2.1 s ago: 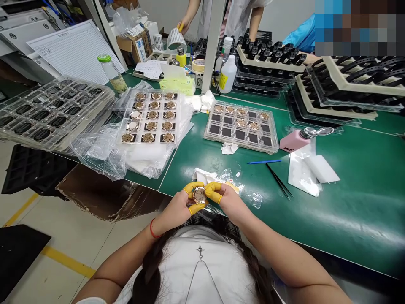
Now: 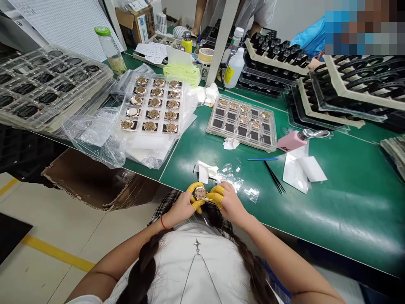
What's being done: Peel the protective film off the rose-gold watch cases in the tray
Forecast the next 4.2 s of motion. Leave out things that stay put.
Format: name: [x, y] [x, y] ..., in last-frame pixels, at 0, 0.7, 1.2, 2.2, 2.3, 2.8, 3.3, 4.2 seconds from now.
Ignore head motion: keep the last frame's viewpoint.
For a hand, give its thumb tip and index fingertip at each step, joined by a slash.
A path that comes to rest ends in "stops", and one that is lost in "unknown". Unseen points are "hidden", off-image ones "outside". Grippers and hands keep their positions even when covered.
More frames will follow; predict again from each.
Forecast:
rose-gold watch case: [200, 193] [208, 198] [256, 114] hidden hidden [261, 108] stops
rose-gold watch case: [244, 109] [244, 109] [244, 109] [246, 106] [246, 106] [205, 181] [193, 184] [198, 178]
small clear zip bag: [199, 221] [209, 216] [214, 187] [214, 184] [214, 186] [215, 197] [206, 198] [208, 195]
white film sheet with yellow edge: hidden [232, 182] [241, 180] stops
left hand: [205, 201]/[204, 188] [209, 207]/[209, 189] [211, 175]/[208, 161] [211, 170]/[210, 165] [210, 169]/[209, 164] [213, 193]/[211, 175] [201, 193]/[197, 174] [205, 187]/[205, 170]
right hand: [215, 197]/[205, 198] [234, 180]/[231, 176] [250, 120]/[249, 116] [244, 106]/[247, 107] [247, 104]/[248, 104] [208, 178]/[206, 168] [216, 165]/[213, 166] [205, 180]/[199, 181]

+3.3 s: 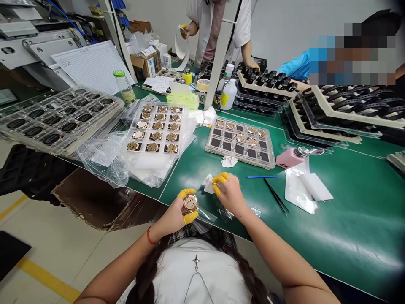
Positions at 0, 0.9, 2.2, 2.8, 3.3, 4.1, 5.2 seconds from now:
rose-gold watch case: [190, 203] [196, 198] [186, 190] [190, 202] [190, 195] [199, 200] [194, 212]
small white wiping cloth: [208, 183] [200, 195] [205, 179] stops
small clear zip bag: [204, 219] [205, 215] [191, 227] [202, 198] [204, 211] [208, 224] [194, 243]
left hand: [198, 213]/[195, 193] [202, 206]/[202, 189] [191, 196]/[188, 182] [193, 209]/[193, 194] [195, 204]/[195, 187] [206, 211]/[205, 191] [200, 220]/[197, 204]
right hand: [213, 184]/[211, 184] [202, 199]/[197, 200] [212, 208]/[208, 193] [210, 204]/[208, 189] [215, 200]/[214, 202] [206, 199]/[207, 203] [208, 213]/[203, 212]

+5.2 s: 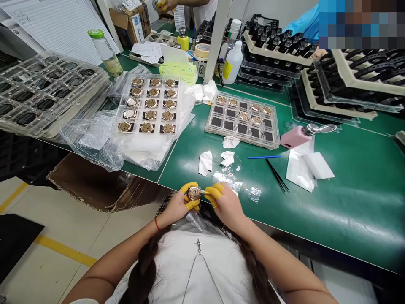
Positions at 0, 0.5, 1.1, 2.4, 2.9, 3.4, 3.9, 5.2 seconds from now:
rose-gold watch case: [194, 193] [195, 193] [197, 183] [244, 104] stops
rose-gold watch case: [232, 102] [232, 102] [232, 102] [212, 141] [193, 183] [203, 182] [261, 130] [278, 104]
small white wiping cloth: [206, 163] [206, 163] [206, 163] [206, 163] [204, 163] [318, 124] [303, 124] [242, 132]
small clear zip bag: [195, 222] [197, 223] [206, 210] [214, 184] [203, 207] [213, 202] [262, 159] [269, 144]
left hand: [200, 201]/[197, 185] [199, 201]/[197, 185] [207, 197]/[205, 176] [208, 174]/[203, 158] [200, 192]/[195, 174] [209, 191]/[205, 173] [267, 146]/[264, 125] [281, 121]/[279, 99]
right hand: [208, 194]/[204, 193] [204, 193]/[196, 195] [227, 176]/[225, 169] [212, 139]/[211, 130] [203, 163]/[204, 157] [333, 126]/[326, 120] [323, 121]/[312, 115] [280, 124]/[273, 117]

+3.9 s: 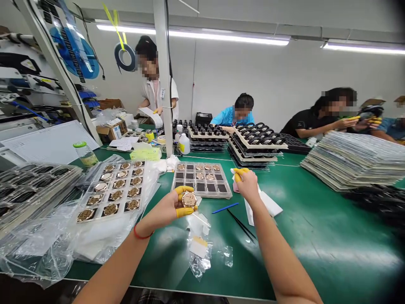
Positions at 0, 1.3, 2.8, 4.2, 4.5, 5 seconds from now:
rose-gold watch case: [189, 200] [194, 182] [201, 186] [143, 276] [157, 287] [156, 285]
small white wiping cloth: [236, 177] [196, 194] [196, 220] stops
small clear zip bag: [197, 221] [199, 208] [204, 212] outside outside outside
white film sheet with yellow edge: [199, 247] [199, 247] [199, 247] [198, 245] [186, 250] hidden
left hand: [195, 211]/[195, 193] [200, 190]/[199, 175] [206, 195]/[208, 179] [153, 284]/[151, 257] [168, 293]/[162, 269] [167, 293]/[164, 267]
right hand: [238, 177]/[233, 173] [203, 191]/[196, 188] [206, 185]/[205, 189] [199, 254]/[201, 246] [183, 266]/[180, 265] [170, 266]/[163, 268]

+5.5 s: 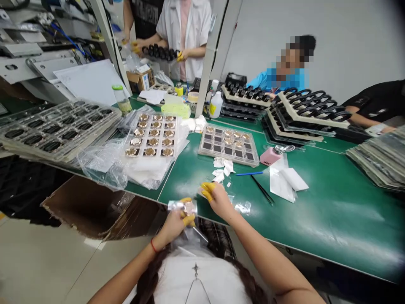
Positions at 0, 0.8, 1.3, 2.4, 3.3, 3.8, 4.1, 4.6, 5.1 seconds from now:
rose-gold watch case: [189, 208] [225, 124] hidden [219, 130] stops
rose-gold watch case: [209, 129] [209, 129] [209, 128] [197, 187] [195, 182] [199, 183] [199, 183] [183, 172] [181, 170]
small white wiping cloth: [218, 176] [218, 176] [218, 176] [229, 167] [197, 184] [201, 174] [201, 174] [205, 173] [205, 173]
small clear zip bag: [195, 235] [200, 196] [196, 191] [210, 204] [212, 200] [214, 198] [214, 198] [200, 185] [196, 186]
left hand: [196, 215]/[192, 200] [195, 179]/[194, 174] [194, 179]/[195, 176] [206, 194]/[200, 180] [207, 190]/[201, 175] [209, 189]/[205, 178] [208, 188]/[202, 175] [194, 173]/[184, 163] [193, 172]/[181, 162]
right hand: [205, 191]/[200, 188] [225, 120]/[223, 120] [210, 126]/[210, 125] [237, 160]/[231, 161] [204, 185]/[199, 188] [205, 180]/[204, 184] [206, 176]/[205, 180] [206, 184]/[200, 178] [206, 187]/[199, 179]

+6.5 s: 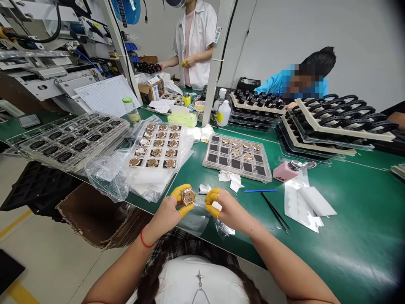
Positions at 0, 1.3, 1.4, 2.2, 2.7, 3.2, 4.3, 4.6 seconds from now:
rose-gold watch case: [188, 197] [191, 212] [188, 219] [188, 224] [197, 206] [210, 158] [216, 136] [216, 136]
small clear zip bag: [196, 217] [193, 245] [189, 253] [186, 259] [201, 231] [201, 219] [205, 212] [209, 212]
left hand: [192, 205]/[191, 187] [197, 222]/[193, 203] [194, 227]/[190, 211] [191, 235]/[188, 217] [204, 215]/[199, 196] [200, 197]/[191, 185] [201, 196]/[197, 189] [202, 196]/[198, 186]
right hand: [209, 205]/[209, 210] [210, 207]/[210, 204] [219, 211]/[221, 204] [199, 216]/[195, 214] [203, 203]/[201, 193] [210, 151]/[209, 150] [262, 147]/[265, 148] [266, 144]/[268, 146]

